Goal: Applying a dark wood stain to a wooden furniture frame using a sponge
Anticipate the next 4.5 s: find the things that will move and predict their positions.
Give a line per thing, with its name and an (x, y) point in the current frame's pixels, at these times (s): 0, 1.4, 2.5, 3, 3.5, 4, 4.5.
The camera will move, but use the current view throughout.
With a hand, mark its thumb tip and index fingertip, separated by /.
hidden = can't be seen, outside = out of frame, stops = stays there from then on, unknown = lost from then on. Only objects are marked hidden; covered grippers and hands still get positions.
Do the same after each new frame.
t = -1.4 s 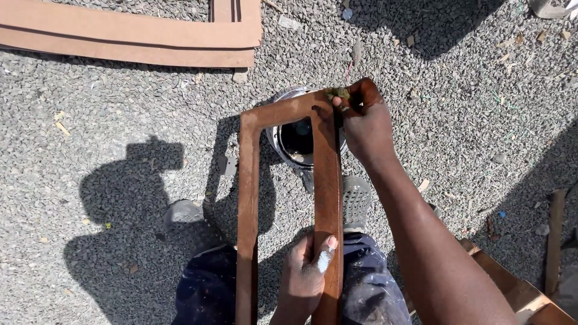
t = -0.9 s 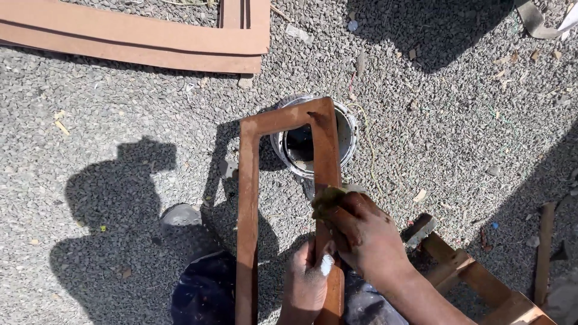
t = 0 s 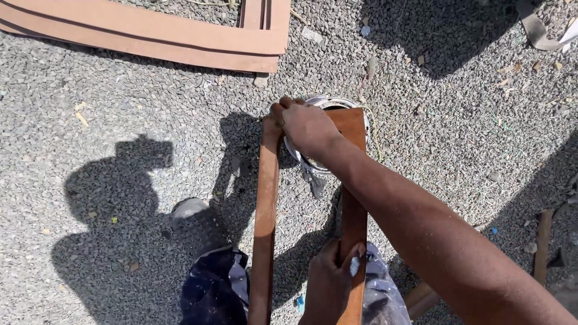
stained arched wooden frame: (354, 217) (254, 198) (256, 228) outside outside outside (308, 289)
yellow-green sponge: hidden (269, 73) (341, 221) (392, 253) (403, 255) (484, 30) (409, 41)
left hand: (361, 244)/(356, 256) (229, 263)/(270, 271) (222, 255)/(274, 252) outside unknown
right hand: (289, 119)/(277, 116) (272, 76)/(281, 79) (346, 221)/(345, 221) (406, 253)/(396, 238) (432, 263)/(416, 221) (446, 115)/(467, 132) (420, 54)/(436, 62)

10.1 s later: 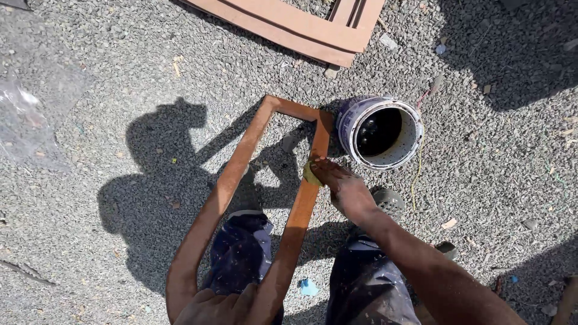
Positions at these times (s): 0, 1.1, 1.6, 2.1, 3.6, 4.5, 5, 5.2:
stained arched wooden frame: (296, 226) (271, 215) hidden hidden (183, 163) (223, 214) (221, 171) (217, 206)
yellow-green sponge: (312, 172) (225, 285) (301, 140) (262, 195) (237, 104) (186, 177) (174, 262) (235, 153)
left hand: (242, 322)/(250, 286) (196, 309)/(209, 274) unknown
right hand: (345, 200)/(312, 172) (238, 310)/(227, 287) (318, 153)/(303, 135) (290, 199)/(263, 181) (240, 127)/(241, 118) (203, 221)/(188, 201) (186, 263)/(197, 270) (245, 161)/(253, 170)

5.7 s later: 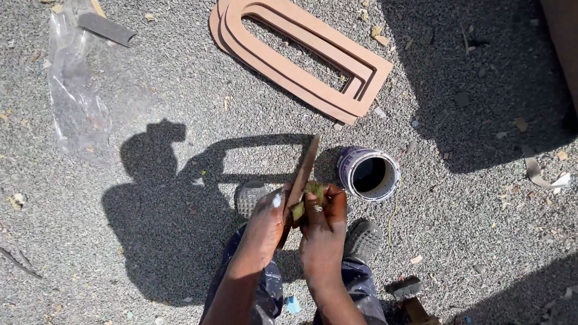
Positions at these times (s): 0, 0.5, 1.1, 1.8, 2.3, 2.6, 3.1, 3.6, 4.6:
stained arched wooden frame: (299, 185) (331, 181) (336, 168) (382, 193) (370, 205) (368, 215) (371, 212) (373, 213) (370, 199)
yellow-green sponge: (309, 197) (324, 225) (349, 179) (418, 248) (386, 251) (387, 241) (388, 227) (391, 299) (395, 231)
left hand: (293, 200)/(303, 201) (324, 207)/(319, 198) (350, 201)/(353, 222) (363, 210)/(370, 203) (346, 231)/(376, 255) (344, 231)/(366, 244) (349, 229)/(376, 268) (350, 233)/(354, 239) (358, 217)/(358, 237)
right hand: (307, 199)/(306, 197) (326, 248)/(317, 226) (346, 190)/(348, 182) (411, 271)/(411, 255) (418, 270)/(373, 258) (395, 321)/(373, 311) (415, 240)/(378, 227) (396, 292)/(368, 285) (417, 267)/(380, 255)

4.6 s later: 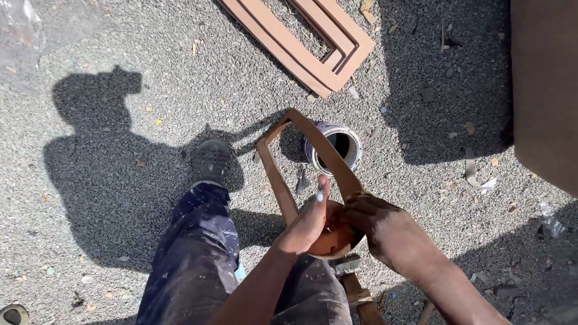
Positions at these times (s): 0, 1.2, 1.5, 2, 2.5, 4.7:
stained arched wooden frame: (336, 165) (338, 155) (313, 183) (330, 188) (280, 126) hidden
yellow-green sponge: (355, 199) (352, 229) (369, 199) (371, 158) (389, 154) hidden
left hand: (322, 181)/(318, 202) (360, 184)/(360, 173) (291, 163)/(306, 164) (322, 165)/(306, 188) (273, 133)/(264, 142) unknown
right hand: (369, 233)/(337, 219) (349, 250)/(347, 235) (369, 205)/(385, 192) (377, 153)/(391, 147) (398, 152)/(411, 149) (347, 160)/(347, 156)

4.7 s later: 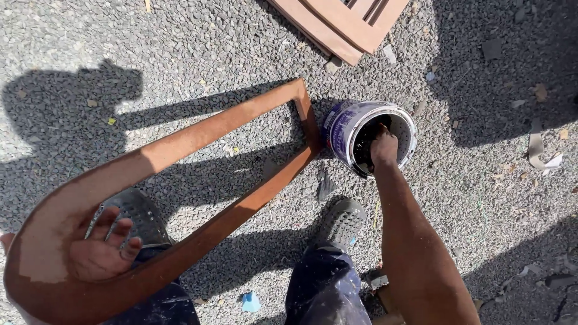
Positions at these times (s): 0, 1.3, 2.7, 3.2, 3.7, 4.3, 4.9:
stained arched wooden frame: hidden (155, 168) (158, 175) (168, 160) (162, 162) (147, 168) (156, 158)
yellow-green sponge: hidden (212, 140) outside (29, 261) (111, 192) (72, 216) (175, 187)
right hand: (380, 147)/(379, 143) (222, 161)/(220, 132) outside (63, 261)/(67, 253) (124, 207)/(122, 198) (87, 208)/(62, 212) (215, 197)/(173, 184)

